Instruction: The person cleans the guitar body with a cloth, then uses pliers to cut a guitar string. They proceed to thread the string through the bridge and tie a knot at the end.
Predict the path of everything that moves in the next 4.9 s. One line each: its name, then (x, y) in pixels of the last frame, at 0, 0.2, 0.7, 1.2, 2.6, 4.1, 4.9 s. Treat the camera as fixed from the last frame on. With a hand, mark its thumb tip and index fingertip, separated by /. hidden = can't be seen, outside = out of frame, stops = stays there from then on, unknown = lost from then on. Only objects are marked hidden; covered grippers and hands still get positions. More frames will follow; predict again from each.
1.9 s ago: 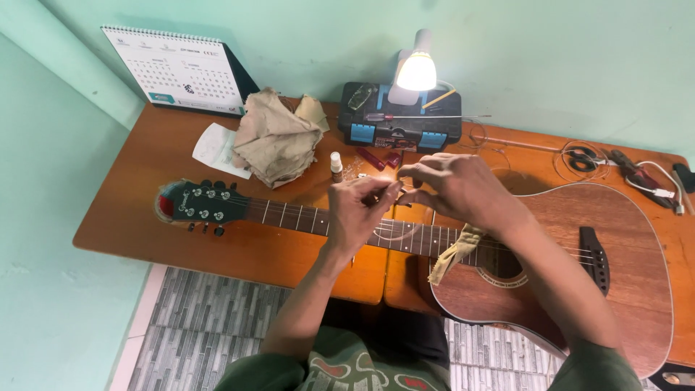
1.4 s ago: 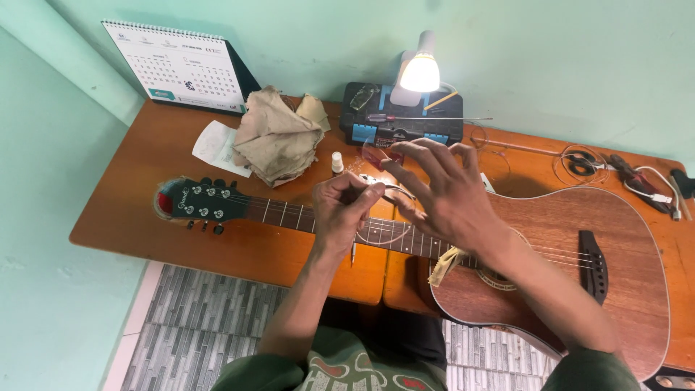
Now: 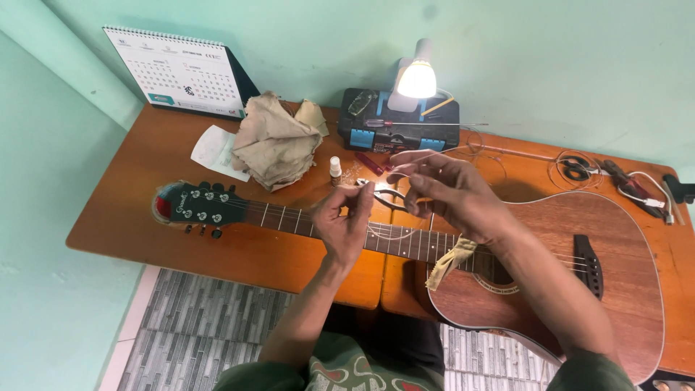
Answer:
left hand: (372, 188)/(374, 200) (392, 197)/(390, 190) (392, 193)/(394, 195) (378, 187)/(380, 192) (372, 185)/(380, 191) (395, 199)/(393, 209) (375, 191)/(380, 205)
right hand: (413, 178)/(393, 164) (406, 169)/(392, 183) (400, 176)/(390, 164) (399, 210)/(399, 202) (408, 188)/(381, 201) (434, 144)/(429, 127) (395, 188)/(379, 167)

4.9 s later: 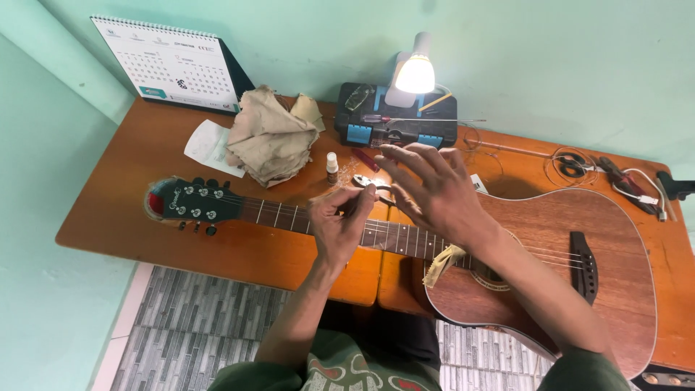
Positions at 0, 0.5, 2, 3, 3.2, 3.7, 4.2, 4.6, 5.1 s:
left hand: (375, 188)/(379, 202) (381, 190)/(382, 198) (357, 185)/(368, 190) (383, 188)/(383, 185) (385, 187)/(384, 185) (388, 192)/(392, 188) (385, 190)/(388, 185) (386, 191)/(390, 187) (387, 194)/(391, 189)
right hand: (394, 185)/(378, 164) (395, 199)/(380, 198) (406, 176)/(397, 175) (398, 188)/(391, 186) (398, 187)/(391, 187) (402, 187)/(396, 187) (398, 187)/(393, 185) (402, 186)/(393, 187) (403, 189)/(395, 192)

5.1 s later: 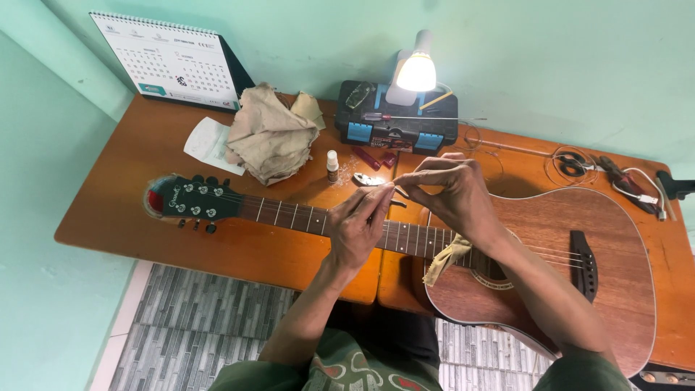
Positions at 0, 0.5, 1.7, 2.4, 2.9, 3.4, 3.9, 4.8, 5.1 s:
thin coiled guitar string: (388, 199) (379, 203) (385, 207) (386, 205) (385, 203) (390, 205) (389, 219) (390, 229) (381, 225)
right hand: (403, 188)/(395, 191) (408, 177)/(401, 172) (401, 188)/(395, 195) (404, 187)/(405, 196) (403, 189)/(400, 171) (403, 181)/(403, 181) (405, 182)/(411, 193) (402, 187)/(406, 187) (404, 190)/(408, 184)

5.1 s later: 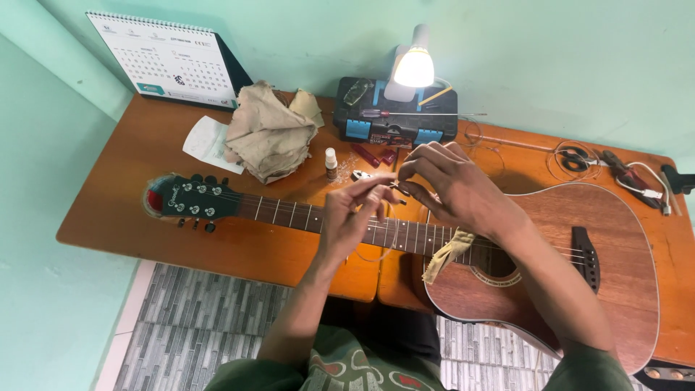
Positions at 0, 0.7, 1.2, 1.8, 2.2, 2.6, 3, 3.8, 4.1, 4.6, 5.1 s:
thin coiled guitar string: (378, 222) (370, 203) (379, 200) (378, 201) (375, 207) (370, 191) (388, 210) (388, 222) (379, 214) (387, 195) (390, 194)
left hand: (380, 192)/(394, 181) (379, 197)/(383, 168) (368, 185)/(378, 175) (370, 186)/(384, 187) (360, 186)/(371, 184) (348, 178)/(356, 169) (387, 195)/(395, 194) (382, 197)/(388, 200) (379, 194)/(382, 197) (373, 189)/(376, 182) (386, 195)/(385, 189)
right hand: (400, 186)/(405, 180) (413, 156)/(409, 164) (384, 181)/(383, 161) (393, 211)/(388, 175) (403, 183)/(391, 167) (414, 161)/(395, 155) (401, 183)/(390, 183) (397, 191)/(390, 194) (398, 193)/(386, 191) (399, 184)/(413, 142) (392, 183)/(395, 173)

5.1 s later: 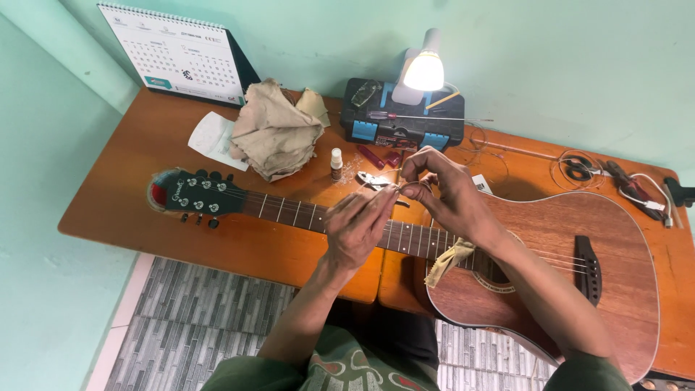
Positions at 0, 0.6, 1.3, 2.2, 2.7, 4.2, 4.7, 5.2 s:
thin coiled guitar string: (397, 198) (396, 193) (393, 194) (397, 200) (394, 197) (398, 208) (399, 215) (398, 230)
left hand: (393, 199)/(393, 193) (392, 200)/(397, 197) (388, 199)/(394, 193) (394, 203)/(396, 199) (391, 200)/(392, 197) (394, 212)/(390, 216) (392, 216)/(386, 222) (393, 234)/(384, 234)
right hand: (400, 186)/(404, 176) (403, 188)/(400, 193) (398, 186)/(398, 191) (403, 194)/(402, 199) (402, 189)/(403, 188) (405, 198)/(405, 205) (402, 199)/(404, 204) (402, 215)/(397, 226)

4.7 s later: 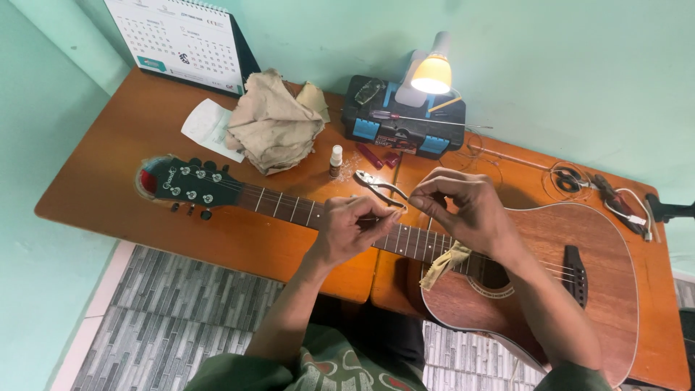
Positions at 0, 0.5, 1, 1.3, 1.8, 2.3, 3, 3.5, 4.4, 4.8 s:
thin coiled guitar string: (405, 215) (404, 230) (393, 220) (390, 226) (396, 234) (401, 210) (407, 203) (406, 208) stops
left hand: (397, 216)/(391, 221) (398, 234)/(389, 234) (401, 210)/(397, 206) (401, 206)/(409, 206) (403, 218)/(412, 209) (391, 204)/(404, 191) (388, 209)/(404, 201) (393, 206)/(407, 202) (393, 210)/(403, 209) (390, 212)/(400, 209)
right hand: (411, 200)/(411, 204) (410, 216)/(405, 226) (412, 195)/(415, 199) (413, 192)/(415, 200) (413, 198)/(412, 209) (405, 183)/(406, 184) (417, 187)/(416, 201) (417, 186)/(416, 191) (421, 187)/(420, 189) (422, 185)/(417, 205)

